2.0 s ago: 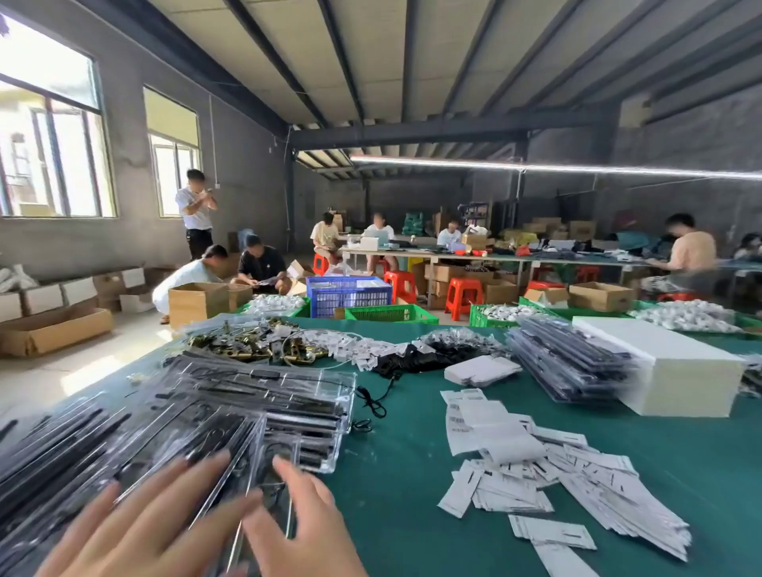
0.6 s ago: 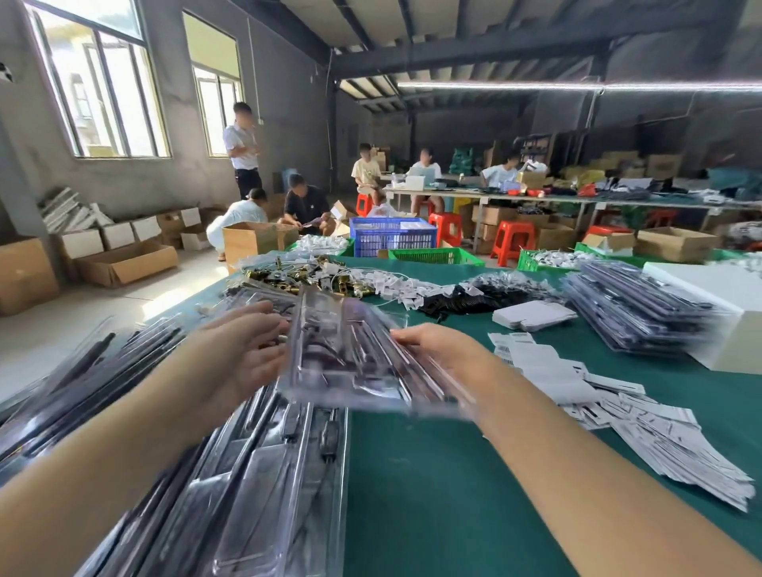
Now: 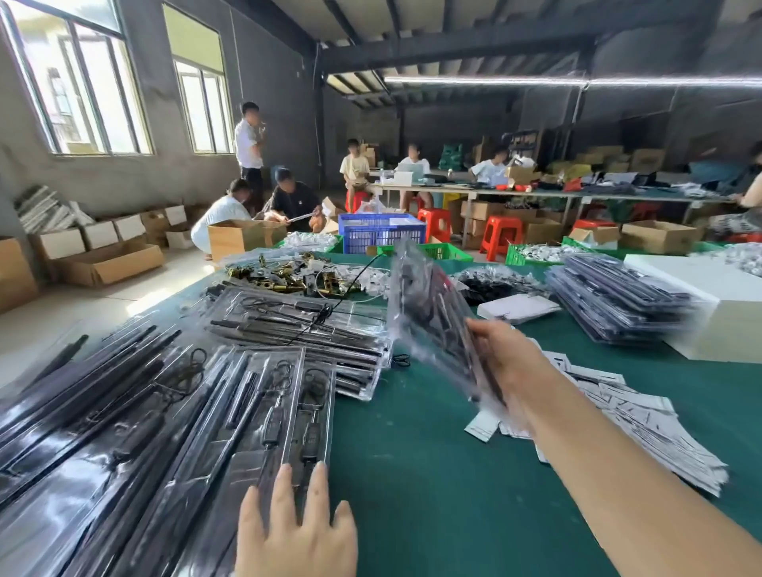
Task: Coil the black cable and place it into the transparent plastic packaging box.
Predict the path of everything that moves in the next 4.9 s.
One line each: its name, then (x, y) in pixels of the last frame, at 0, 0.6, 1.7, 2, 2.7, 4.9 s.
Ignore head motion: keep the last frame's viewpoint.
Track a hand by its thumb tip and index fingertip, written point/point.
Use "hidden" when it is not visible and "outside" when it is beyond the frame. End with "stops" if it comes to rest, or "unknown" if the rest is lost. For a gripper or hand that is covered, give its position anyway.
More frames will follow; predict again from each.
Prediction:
transparent plastic packaging box with black rods: (441, 327) (485, 278) (546, 403) (544, 413) (558, 487) (558, 512)
black USB cable: (399, 359) (399, 359) (344, 250) (376, 227) (455, 410) (438, 424)
stack of clear plastic packages: (220, 458) (184, 439) (289, 406) (289, 406) (289, 406) hidden
left hand: (304, 541)/outside (247, 525)/(288, 461) (318, 258)/(324, 257) (362, 235)/(374, 233) (394, 444)/(415, 397) unknown
right hand: (457, 330)/(441, 337) (516, 296)/(501, 295) (550, 384)/(540, 373) (560, 396)/(546, 380) (585, 502)/(584, 481) (591, 515)/(599, 490)

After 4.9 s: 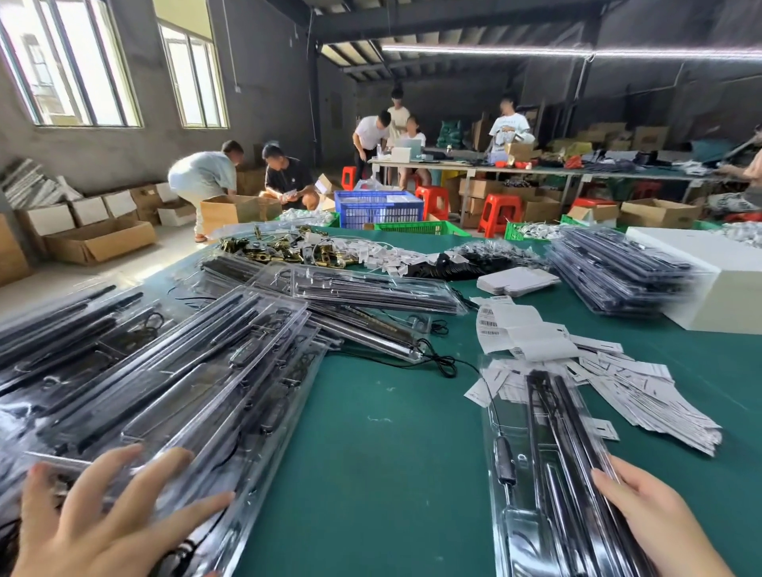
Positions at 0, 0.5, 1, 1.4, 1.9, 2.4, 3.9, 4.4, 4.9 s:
transparent plastic packaging box with black rods: (557, 470) (563, 485) (580, 481) (619, 494) (632, 500) (687, 417) (456, 360) (453, 381) (452, 386)
black USB cable: (435, 359) (435, 359) (435, 359) (435, 359) (435, 359) (475, 438) (585, 446) (612, 385) (601, 384)
right hand: (589, 473)/(596, 451) (591, 468)/(600, 447) (594, 455)/(588, 425) (626, 465)/(593, 430) (524, 468)/(508, 486) (598, 428)/(637, 430) (563, 446)/(564, 453) (602, 384)/(590, 377) (553, 390)/(572, 365)

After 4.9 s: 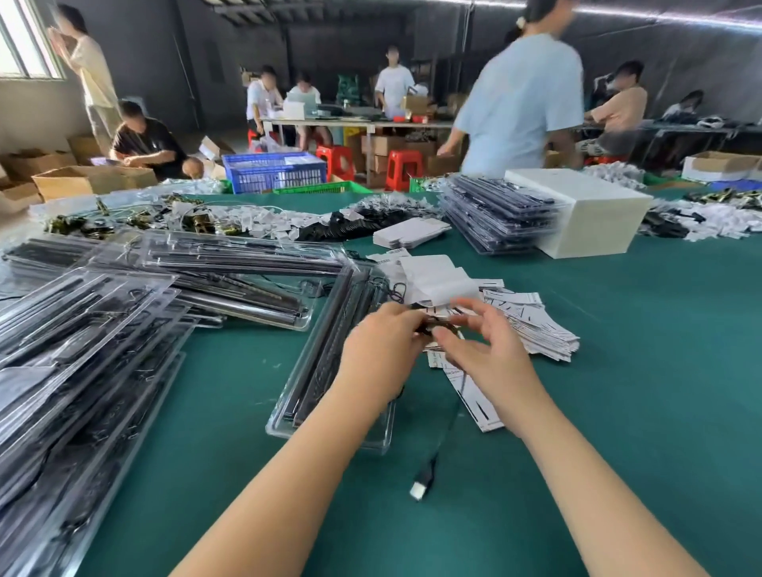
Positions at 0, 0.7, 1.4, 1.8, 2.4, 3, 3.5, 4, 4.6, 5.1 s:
black USB cable: (436, 325) (350, 353) (340, 372) (345, 369) (366, 379) (359, 359) (363, 349) (408, 361) (406, 374) (464, 354)
left hand: (428, 334)/(422, 317) (383, 339)/(389, 341) (390, 339)/(410, 347) (385, 348)/(398, 349) (412, 362)/(416, 358) (407, 337)/(401, 360) (414, 320)/(423, 340) (430, 337)/(452, 341) (442, 343)/(459, 348) (423, 388)/(433, 379)
right hand: (432, 335)/(449, 307) (467, 353)/(460, 351) (394, 401)/(385, 399) (427, 382)/(416, 373) (423, 363)/(434, 358) (418, 360)/(418, 343) (407, 369)/(398, 349) (430, 352)/(418, 352) (432, 353)/(418, 361) (486, 336)/(473, 339)

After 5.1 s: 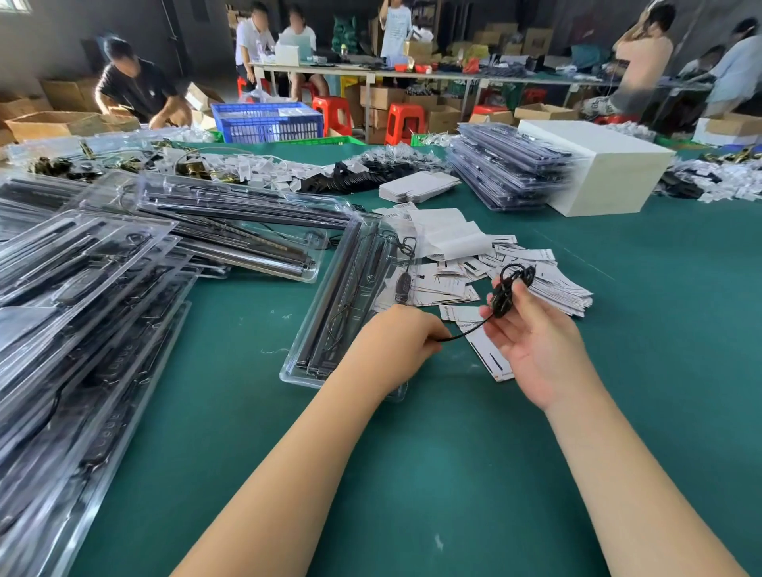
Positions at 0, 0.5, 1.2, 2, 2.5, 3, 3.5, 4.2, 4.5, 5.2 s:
transparent plastic packaging box with black rods: (351, 300) (351, 300) (351, 300) (351, 300) (351, 300) (369, 300) stops
black USB cable: (508, 289) (445, 337) (426, 327) (426, 321) (427, 316) (435, 314) (436, 317) (435, 314) (431, 320) (426, 323)
left hand: (438, 339)/(448, 331) (432, 326)/(431, 319) (400, 316)/(420, 303) (407, 317)/(410, 297) (406, 316)/(427, 305) (392, 407)/(395, 328) (393, 386)/(389, 330) (399, 365)/(390, 319) (393, 358)/(391, 319) (379, 344)/(387, 317)
right hand: (507, 285)/(494, 288) (438, 332)/(431, 343) (419, 328)/(412, 324) (414, 325)/(410, 317) (418, 314)/(420, 313) (428, 307)/(431, 309) (426, 310)/(427, 313) (422, 307)/(425, 315) (421, 316)/(428, 309) (425, 333)/(429, 316)

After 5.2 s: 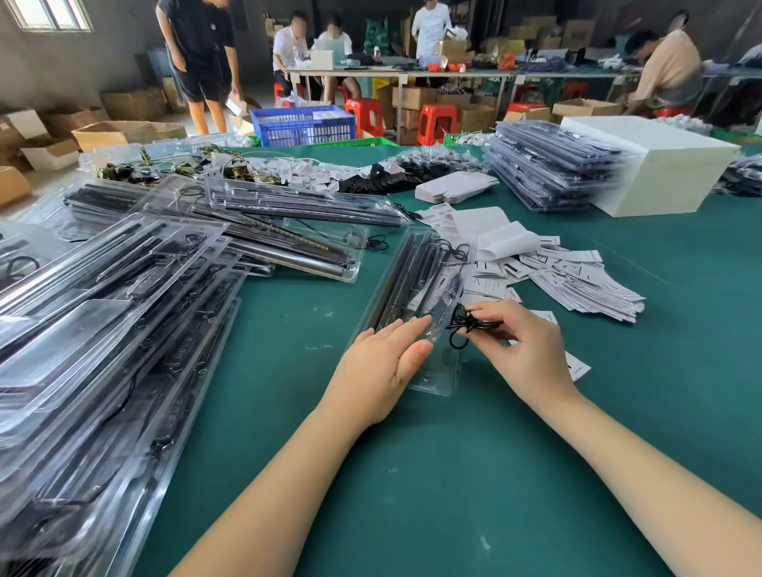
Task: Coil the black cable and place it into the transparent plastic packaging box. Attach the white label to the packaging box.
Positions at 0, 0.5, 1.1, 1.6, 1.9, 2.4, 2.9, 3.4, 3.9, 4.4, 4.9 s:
black USB cable: (468, 324) (455, 346) (427, 354) (428, 352) (429, 348) (433, 346) (430, 352) stops
white printed label: (573, 365) (573, 365) (573, 365) (573, 365) (573, 365) (573, 365) (573, 365) (528, 339) (545, 344) (493, 359) (470, 354)
left hand: (422, 343)/(428, 316) (429, 348)/(431, 319) (447, 377)/(425, 329) (440, 373)/(417, 346) (438, 369)/(416, 340) (461, 382)/(423, 348) (464, 387)/(413, 340) (462, 388)/(410, 343) (460, 385)/(410, 346) (456, 376)/(410, 344) (455, 374)/(411, 344)
right hand: (466, 333)/(473, 316) (459, 355)/(446, 341) (444, 351)/(426, 349) (442, 363)/(432, 338) (439, 369)/(444, 353) (437, 361)/(469, 341) (446, 369)/(467, 344) (520, 348)/(537, 330) (543, 338)/(542, 332) (486, 354)/(489, 354) (467, 349)/(464, 344)

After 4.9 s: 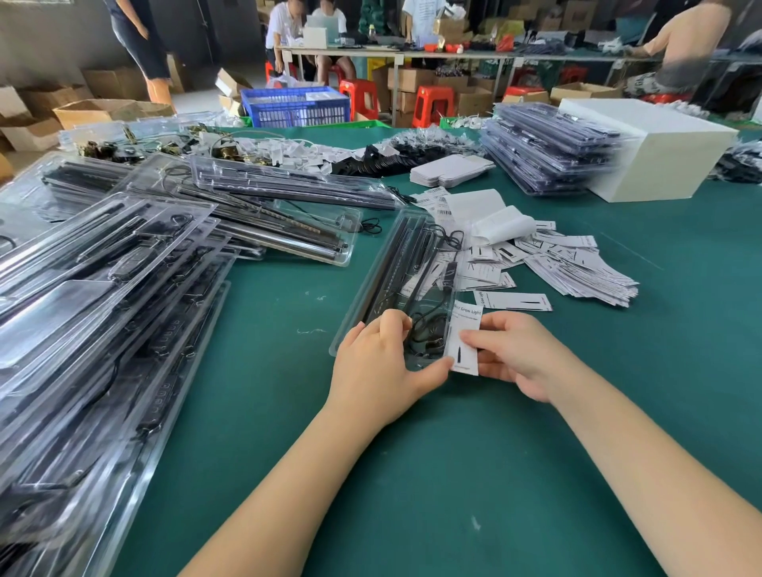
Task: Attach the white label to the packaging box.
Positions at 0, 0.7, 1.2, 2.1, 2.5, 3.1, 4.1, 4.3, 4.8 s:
white printed label: (463, 338) (479, 353) (457, 327) (438, 330) (436, 322) (432, 321) stops
right hand: (460, 333)/(458, 328) (472, 356)/(460, 348) (454, 323)/(457, 311) (450, 328)/(458, 309) (449, 322)/(458, 305) (453, 314)/(445, 308) (435, 312)/(438, 318) (426, 310)/(435, 314) (429, 306)/(434, 318)

